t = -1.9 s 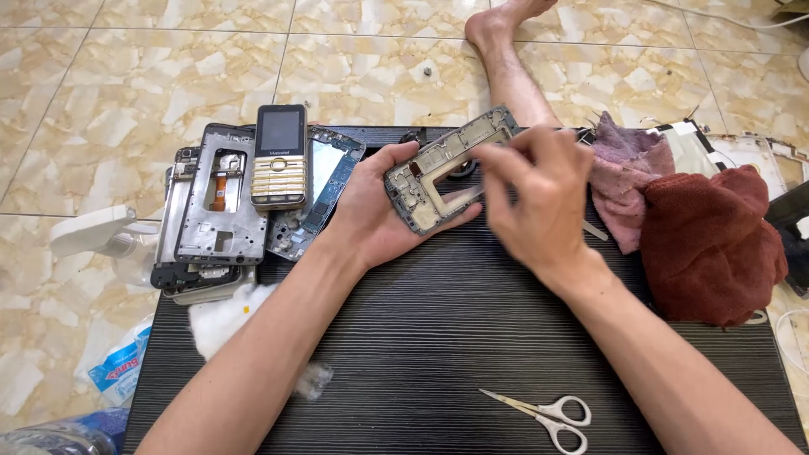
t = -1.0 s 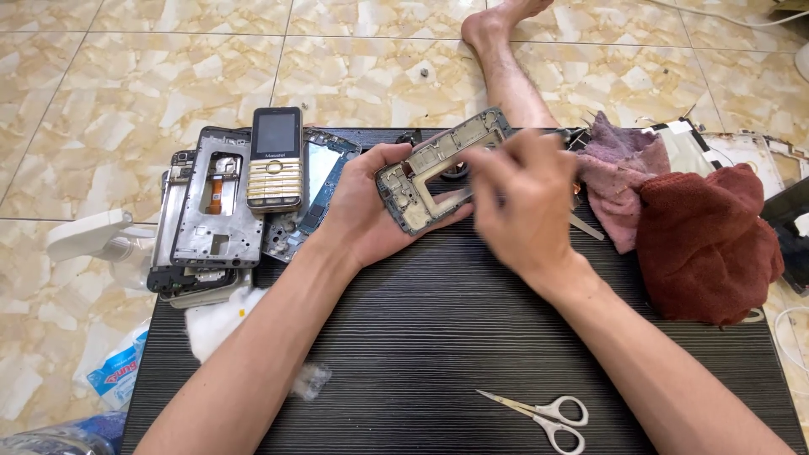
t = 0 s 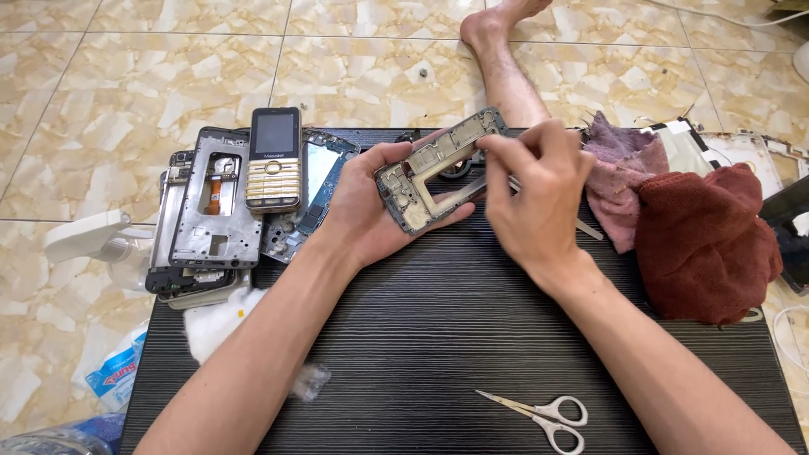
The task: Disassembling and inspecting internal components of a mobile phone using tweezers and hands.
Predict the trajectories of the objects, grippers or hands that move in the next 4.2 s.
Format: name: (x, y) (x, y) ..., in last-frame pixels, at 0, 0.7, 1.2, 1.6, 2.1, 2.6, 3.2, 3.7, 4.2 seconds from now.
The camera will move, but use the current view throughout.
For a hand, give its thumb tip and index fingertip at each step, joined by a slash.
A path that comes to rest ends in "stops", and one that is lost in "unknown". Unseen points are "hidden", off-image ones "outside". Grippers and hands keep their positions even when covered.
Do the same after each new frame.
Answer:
right hand: (489, 149)/(480, 144) (465, 164)/(451, 160) (488, 145)/(476, 141) (467, 164)/(453, 160) (467, 164)/(455, 155) (489, 147)/(479, 143) (476, 157)/(463, 149) (478, 156)/(465, 150) (444, 168)/(438, 163)

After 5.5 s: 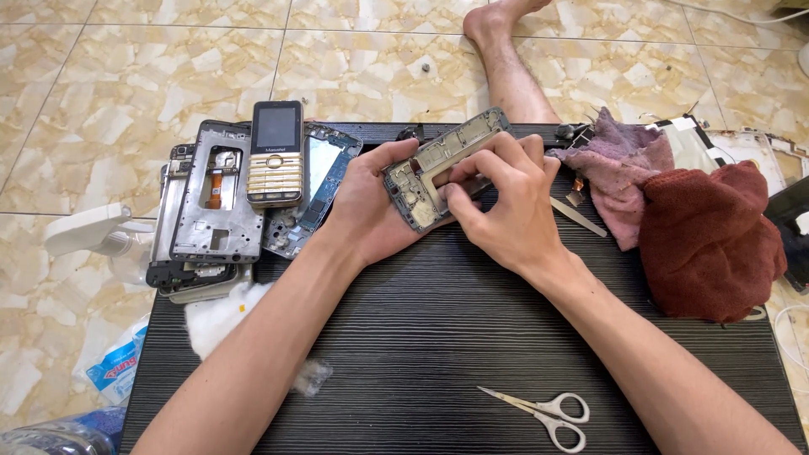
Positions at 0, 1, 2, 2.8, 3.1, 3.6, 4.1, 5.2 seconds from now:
grey metal phone mid-frame: (447, 169) (456, 206) (461, 281) stops
small white-handled scissors: (541, 411) (541, 411) (546, 415) (481, 137) (465, 145) (465, 146) (483, 152) (460, 163)
small black strip: hidden (489, 160) (476, 164) hidden hidden (522, 141) (485, 148) (448, 131)
left hand: (414, 137)/(445, 134) (426, 170)/(456, 157) (531, 436)/(537, 371) (466, 144)/(478, 131) (449, 154)/(467, 142) (445, 161)/(465, 157) (472, 164)/(479, 160) (444, 141)/(447, 142)
right hand: (447, 186)/(455, 181) (505, 143)/(495, 142) (497, 170)/(482, 165) (523, 139)/(527, 129) (517, 144)/(515, 134) (547, 134)/(549, 126) (493, 148)/(499, 140) (461, 176)/(477, 171)

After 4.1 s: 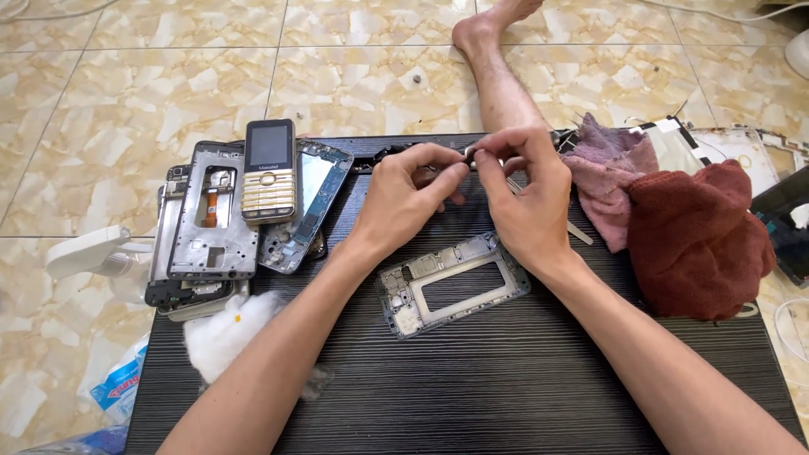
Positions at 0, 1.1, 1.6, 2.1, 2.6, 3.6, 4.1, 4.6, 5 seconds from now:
small white-handled scissors: (470, 157) (449, 169) (442, 171) (444, 173) (455, 177) (460, 179) (457, 179) (461, 171) (471, 164)
small black strip: (471, 153) (436, 137) (435, 140) (427, 130) (430, 141) (434, 141) (433, 142) (428, 137) (449, 151)
left hand: (460, 169)/(467, 165) (432, 148)/(436, 148) (433, 151)/(431, 157) (425, 141)/(424, 148) (415, 138)/(418, 132) (415, 141)/(424, 128) (418, 144)/(425, 129) (416, 141)/(421, 124) (440, 160)/(449, 143)
right hand: (480, 153)/(485, 145) (450, 181)/(465, 176) (457, 179)/(451, 186) (455, 186)/(456, 145) (461, 188)/(452, 152) (466, 189)/(455, 148) (464, 188)/(453, 149) (469, 183)/(471, 144) (473, 172)/(480, 139)

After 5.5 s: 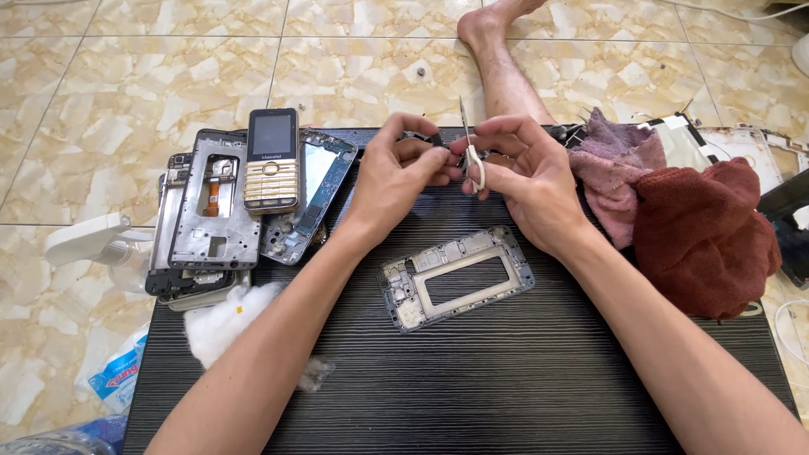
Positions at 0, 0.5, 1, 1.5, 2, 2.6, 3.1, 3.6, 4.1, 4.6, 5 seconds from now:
grey metal phone mid-frame: (456, 279) (456, 279) (456, 279) (456, 279) (456, 279) (456, 279) (456, 279) (456, 279) (456, 279) (463, 280) (457, 262)
small white-handled scissors: (470, 152) (470, 164) (464, 172) (463, 174) (464, 173) (460, 172) (465, 161) (475, 161) (483, 173) (484, 165) (482, 161)
small black strip: (437, 140) (443, 135) (433, 130) (435, 130) (435, 129) (431, 127) (434, 131) (449, 142) (471, 163) (480, 152) (481, 150)
left hand: (437, 152)/(438, 132) (431, 133)/(424, 131) (418, 131)/(417, 122) (423, 130)/(418, 123) (422, 131)/(419, 124) (419, 129)/(418, 123) (422, 132)/(420, 125) (443, 143)/(442, 128) (466, 161)/(468, 149) (486, 265)/(468, 232) (466, 242)/(458, 240)
right hand: (470, 167)/(482, 127) (476, 174)/(477, 142) (471, 182)/(472, 150) (469, 185)/(469, 153) (471, 181)/(471, 153) (465, 182)/(475, 155) (466, 170)/(477, 144) (492, 173)/(472, 161) (468, 173)/(459, 153) (484, 158)/(479, 149) (485, 155)/(483, 148)

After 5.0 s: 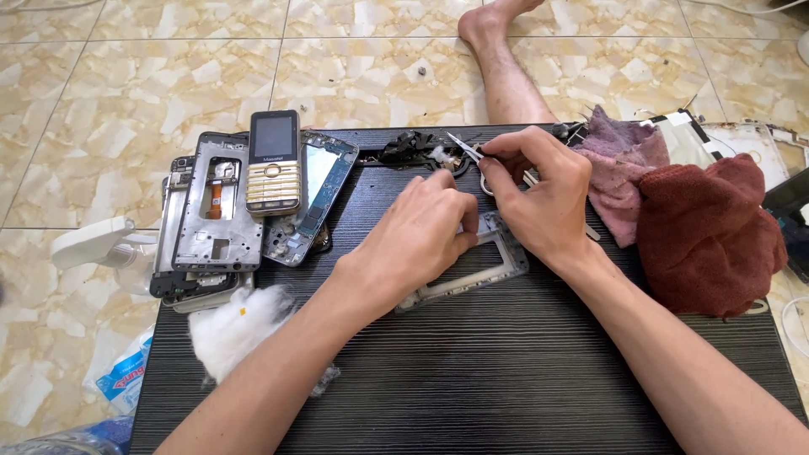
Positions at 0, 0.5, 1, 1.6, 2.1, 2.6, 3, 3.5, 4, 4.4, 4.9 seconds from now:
grey metal phone mid-frame: (458, 263) (440, 238) (444, 210) (434, 209) (432, 210) stops
small black strip: (480, 150) (499, 137) (464, 156) hidden hidden hidden hidden hidden hidden hidden hidden
left hand: (467, 242)/(459, 240) (447, 209)/(439, 187) (439, 154)/(448, 136) (430, 159)/(445, 129) (436, 162)/(445, 134) (436, 163)/(445, 135) (437, 164)/(446, 138) (436, 164)/(445, 136) (436, 165)/(449, 136) (439, 167)/(454, 138) (440, 167)/(455, 145)
right hand: (485, 155)/(483, 149) (501, 148)/(505, 132) (475, 156)/(469, 153) (459, 169)/(453, 166) (453, 177)/(451, 172) (457, 177)/(455, 174) (446, 185)/(446, 186) (445, 190)/(444, 189) (452, 179)/(449, 180) (448, 189)/(448, 187) (440, 197)/(442, 198)

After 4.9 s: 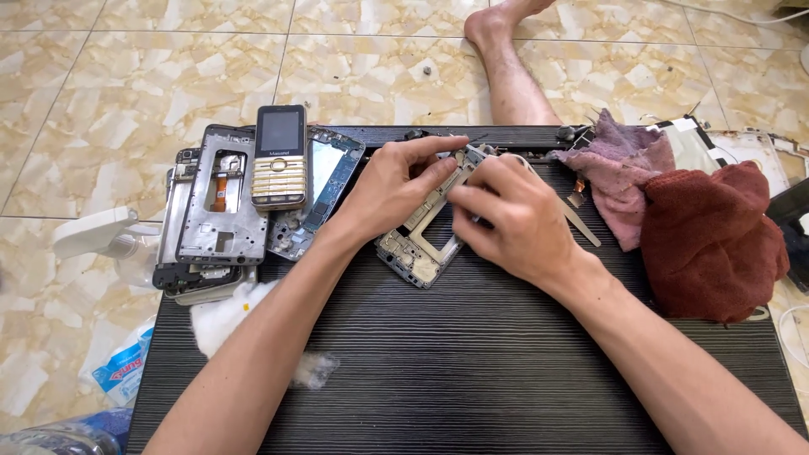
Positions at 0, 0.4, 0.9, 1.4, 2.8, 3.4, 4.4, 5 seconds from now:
grey metal phone mid-frame: (439, 214) (442, 214) (441, 214) (440, 215) (440, 214) (444, 213) (469, 214) (474, 213)
right hand: (449, 196)/(450, 198) (472, 174)/(469, 175) (472, 176)/(470, 178) (473, 179)/(472, 179) (459, 187)/(458, 189) (470, 170)/(463, 171) (475, 162)/(469, 161) (476, 162)/(472, 161)

